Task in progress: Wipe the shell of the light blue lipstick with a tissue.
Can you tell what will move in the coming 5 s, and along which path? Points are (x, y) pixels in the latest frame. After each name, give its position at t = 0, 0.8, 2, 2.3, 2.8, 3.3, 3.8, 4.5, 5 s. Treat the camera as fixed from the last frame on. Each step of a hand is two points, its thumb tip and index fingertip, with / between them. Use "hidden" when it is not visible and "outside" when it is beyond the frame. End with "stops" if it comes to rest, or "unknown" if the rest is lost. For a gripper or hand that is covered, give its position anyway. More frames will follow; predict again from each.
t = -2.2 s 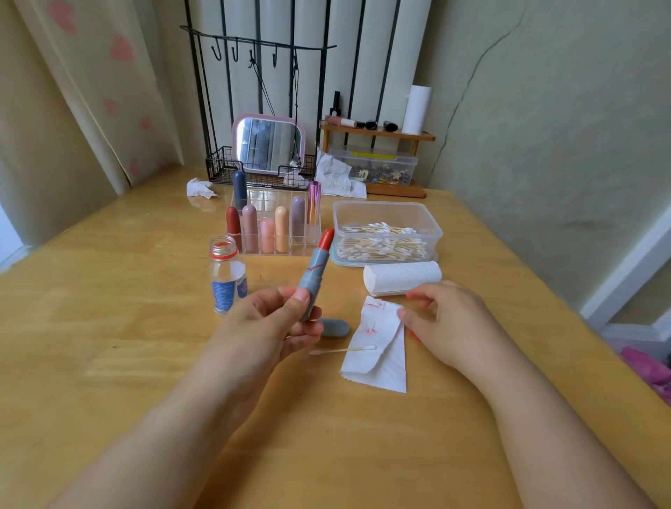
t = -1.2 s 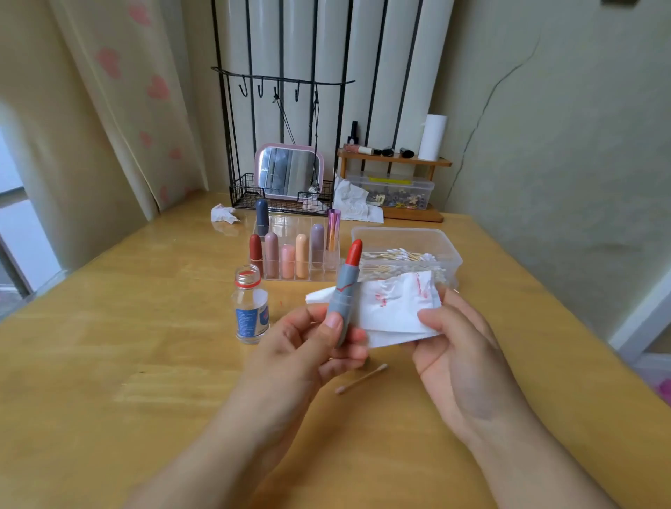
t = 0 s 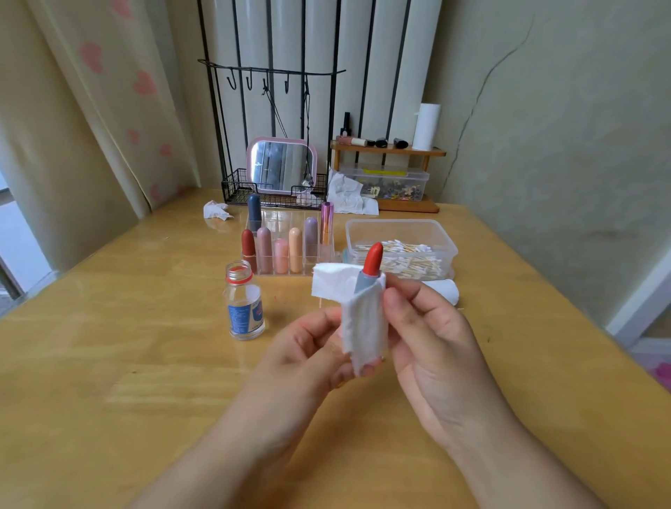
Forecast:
light blue lipstick with red tip: (365, 289) (381, 300) (385, 298) (387, 293) (387, 289) (384, 289) (382, 292) (350, 284) (300, 296)
white tissue with red stains: (359, 313) (369, 319) (377, 311) (378, 308) (375, 308) (374, 310) (370, 310) (383, 319) (400, 337)
left hand: (371, 342)/(384, 326) (364, 329)/(400, 341) (380, 362)/(376, 332) (380, 340)/(392, 339) (383, 335)/(384, 327) (373, 345)/(378, 331) (375, 339)/(376, 324) (342, 318)/(349, 304) (310, 318)/(308, 314)
right hand: (380, 296)/(363, 288) (388, 290)/(354, 314) (390, 279)/(362, 299) (402, 286)/(364, 302) (398, 287)/(355, 297) (388, 281)/(355, 301) (384, 285)/(357, 307) (378, 292)/(375, 312) (381, 323)/(368, 314)

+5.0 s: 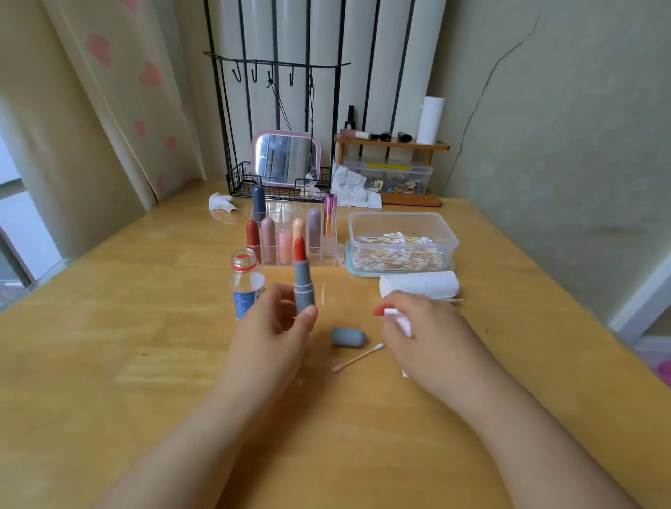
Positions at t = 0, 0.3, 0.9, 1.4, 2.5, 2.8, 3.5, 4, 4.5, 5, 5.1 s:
light blue lipstick with red tip: (303, 283) (310, 301) (310, 311) (309, 311) (313, 298) stops
light blue lipstick cap: (348, 337) (347, 335) (368, 320) (366, 315) (357, 313) (364, 318) (372, 325) (372, 329) (370, 330) (366, 340) (364, 334)
white tissue with red stains: (399, 324) (374, 336) (403, 346) (408, 351) (414, 322) (412, 329) (409, 342) (408, 348) (411, 349) (402, 359) (403, 355)
left hand: (312, 304)/(311, 301) (313, 321)/(311, 313) (316, 324)/(305, 314) (320, 323)/(295, 316) (369, 310)/(375, 302) (365, 327)/(381, 309) (359, 318)/(380, 324) (372, 318)/(376, 331) (372, 342)/(372, 319) (360, 319)/(369, 338) (365, 332)/(365, 330)
right hand: (381, 310)/(369, 302) (348, 328)/(347, 310) (375, 322)/(372, 305) (370, 322)/(368, 310) (389, 310)/(379, 312) (373, 315)/(391, 288) (372, 324)/(379, 323) (376, 330)/(389, 301) (378, 331)/(391, 303) (372, 336)/(392, 322) (372, 334)/(395, 321)

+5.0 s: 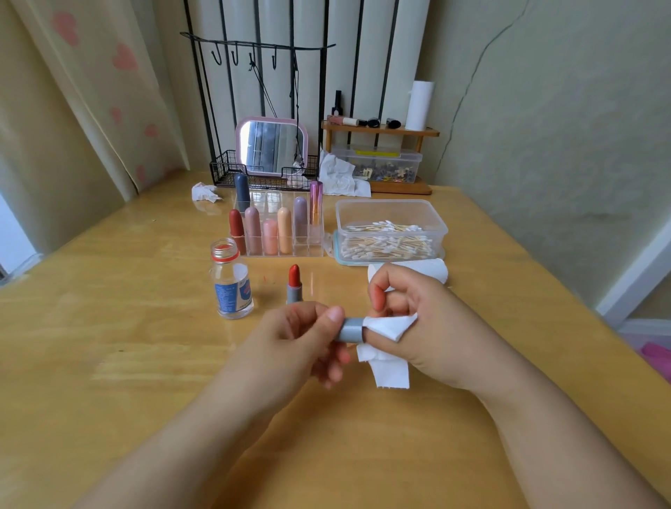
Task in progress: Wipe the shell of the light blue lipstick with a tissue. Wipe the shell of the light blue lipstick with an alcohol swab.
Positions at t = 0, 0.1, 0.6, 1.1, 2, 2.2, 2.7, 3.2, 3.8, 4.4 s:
light blue lipstick with red tip: (295, 292) (295, 292) (295, 292) (295, 292) (286, 303) (288, 303) (296, 261) (327, 262) (326, 271) (323, 270)
light blue lipstick cap: (348, 331) (346, 324) (320, 329) (296, 336) hidden hidden hidden hidden hidden hidden
white tissue with red stains: (387, 348) (389, 345) (377, 322) stops
wooden cotton swab: (344, 349) (344, 349) (344, 349) (340, 353) (368, 289) (372, 277) (377, 271) (390, 261) (385, 265) (384, 267)
left hand: (344, 308)/(355, 328) (350, 322)/(350, 319) (319, 316)/(323, 313) (293, 315)/(289, 314) (303, 306)/(287, 289) (300, 306)/(294, 296) (324, 284)/(332, 286) (338, 302)/(351, 294) (358, 311)/(333, 295) (351, 312)/(331, 295)
right hand: (357, 326)/(378, 311) (358, 324)/(381, 310) (382, 300)/(370, 280) (335, 347)/(328, 341) (370, 279)/(363, 291) (375, 274)/(366, 282) (373, 269)/(364, 276) (381, 262)/(376, 270) (373, 268)/(368, 274) (375, 261)/(368, 272)

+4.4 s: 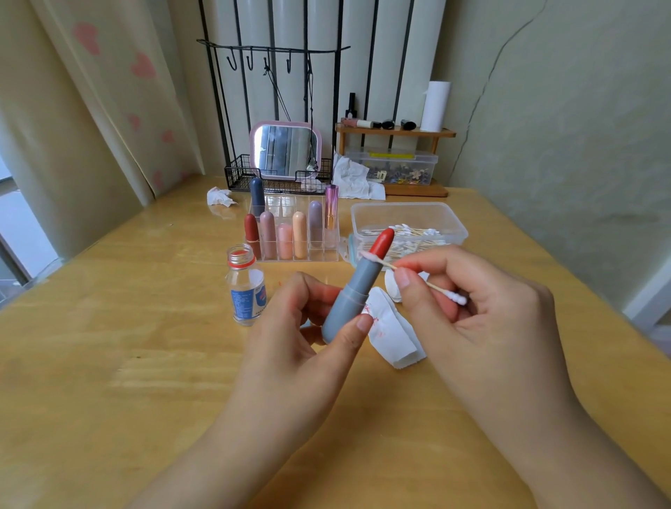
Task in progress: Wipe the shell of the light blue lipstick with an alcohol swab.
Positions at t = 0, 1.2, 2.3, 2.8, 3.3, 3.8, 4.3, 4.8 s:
light blue lipstick with red tip: (358, 285) (358, 281) (380, 281) (385, 286) (387, 288) (387, 293) (380, 295) (370, 287)
wooden cotton swab: (414, 278) (437, 271) (450, 262) (455, 262) (455, 263) (460, 262) (456, 265) (451, 264)
left hand: (375, 323)/(352, 304) (381, 318)/(358, 309) (378, 323)/(392, 318) (371, 322)/(401, 319) (382, 319)/(403, 320) (379, 315)/(419, 323) (379, 308)/(407, 305) (374, 304)/(407, 311)
right hand: (400, 269)/(391, 280) (424, 266)/(416, 275) (425, 263)/(422, 272) (425, 267)/(423, 274) (442, 266)/(423, 276) (443, 262)/(425, 268) (437, 266)/(419, 277) (424, 269)/(423, 276)

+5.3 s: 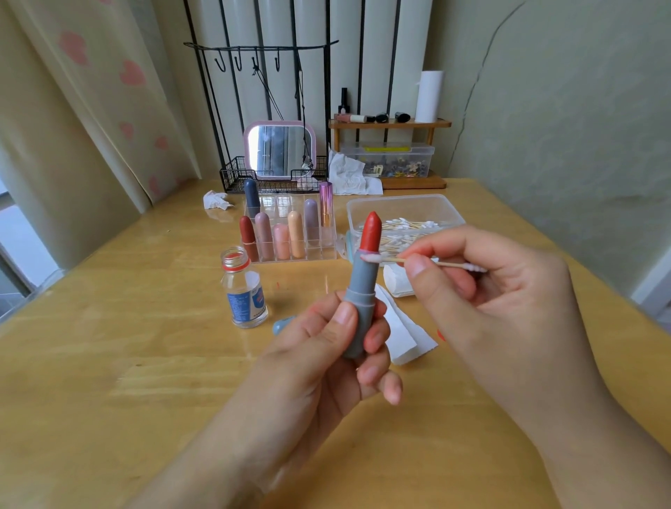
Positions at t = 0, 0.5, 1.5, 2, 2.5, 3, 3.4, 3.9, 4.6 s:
light blue lipstick with red tip: (362, 285) (365, 287) (361, 285) (364, 287) (364, 289) (364, 294) (369, 294) stops
left hand: (369, 308)/(390, 310) (370, 308)/(397, 311) (368, 307)/(395, 311) (368, 304)/(404, 311) (365, 301)/(409, 313) (371, 310)/(382, 309) (364, 319)/(391, 322) (373, 310)/(403, 315) (372, 306)/(415, 317)
right hand: (406, 259)/(400, 262) (407, 261)/(399, 274) (414, 255)/(404, 265) (418, 257)/(410, 273) (421, 260)/(415, 276) (408, 264)/(406, 281) (406, 262)/(406, 286) (421, 262)/(410, 278) (428, 264)/(420, 282)

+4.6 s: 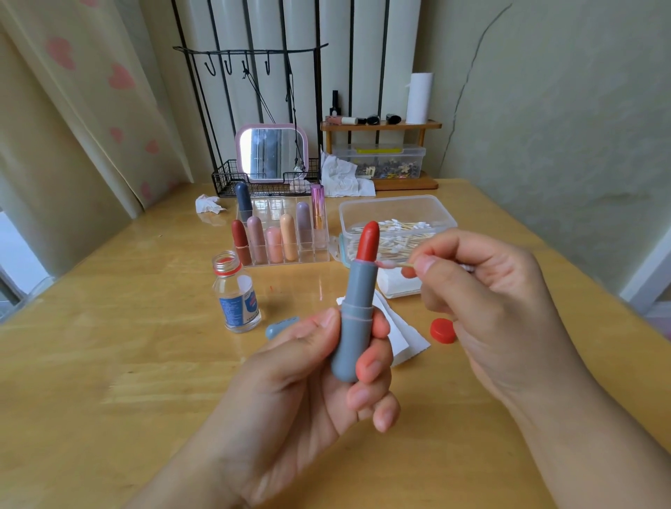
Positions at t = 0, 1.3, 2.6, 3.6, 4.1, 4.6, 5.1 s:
light blue lipstick with red tip: (358, 301) (330, 282) (342, 288) (338, 294) (337, 294) (345, 289) (334, 279)
wooden cotton swab: (423, 267) (398, 268) (388, 303) (394, 297) (381, 309) (403, 279) (393, 294)
left hand: (361, 308)/(404, 319) (330, 302)/(347, 302) (358, 324)/(348, 317) (364, 323)/(341, 313) (363, 322)/(346, 310) (354, 318)/(353, 315) (346, 300)/(363, 289)
right hand: (415, 266)/(407, 285) (400, 267)/(386, 267) (385, 302)/(378, 314) (391, 295)/(380, 309) (382, 307)/(371, 318) (405, 282)/(390, 293) (398, 293)/(383, 299)

